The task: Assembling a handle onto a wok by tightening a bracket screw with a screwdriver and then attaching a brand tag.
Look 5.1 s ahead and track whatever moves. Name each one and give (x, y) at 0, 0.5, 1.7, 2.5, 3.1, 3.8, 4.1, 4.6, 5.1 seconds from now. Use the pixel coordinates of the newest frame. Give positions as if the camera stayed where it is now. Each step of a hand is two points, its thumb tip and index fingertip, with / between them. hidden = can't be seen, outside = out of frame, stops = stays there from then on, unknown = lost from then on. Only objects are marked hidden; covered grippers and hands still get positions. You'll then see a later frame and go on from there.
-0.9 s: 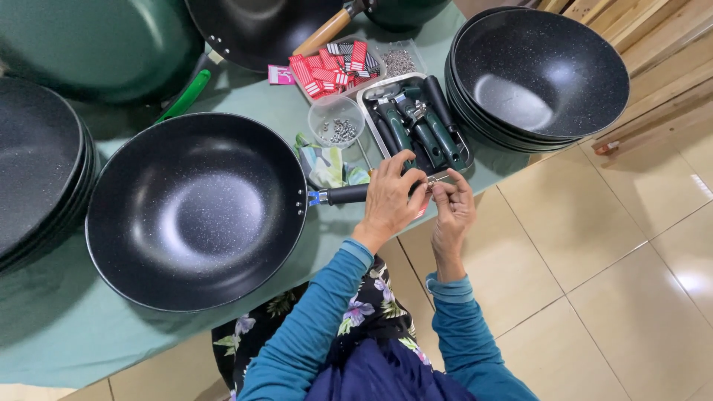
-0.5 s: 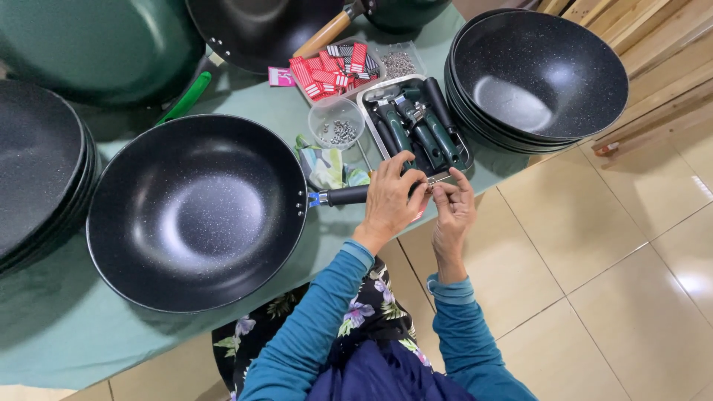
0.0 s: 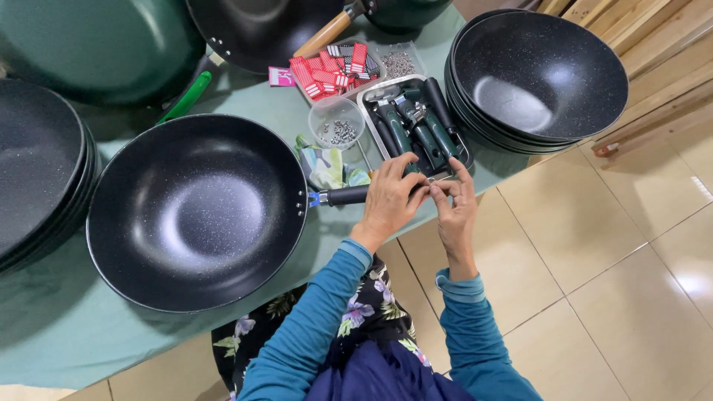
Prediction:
red brand tag with white stripes: (420, 212) (418, 214) (415, 215) (415, 214) (416, 213) (418, 212) (421, 211) (425, 216) (432, 220)
right hand: (430, 187)/(452, 159) (428, 190)/(442, 170) (428, 185)/(429, 181) stops

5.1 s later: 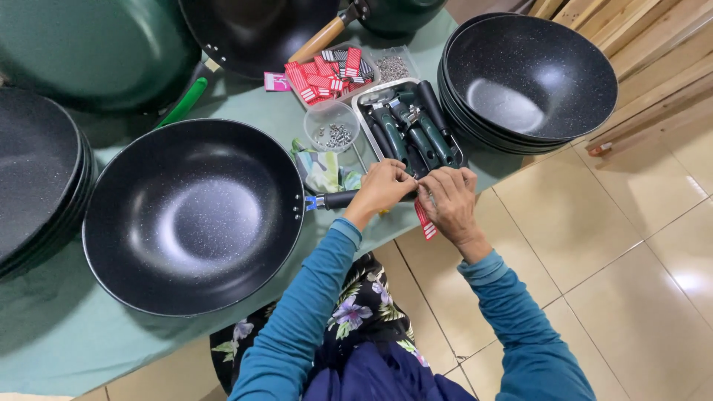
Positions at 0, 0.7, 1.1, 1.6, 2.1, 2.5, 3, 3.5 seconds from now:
red brand tag with white stripes: (426, 221) (426, 221) (415, 212) stops

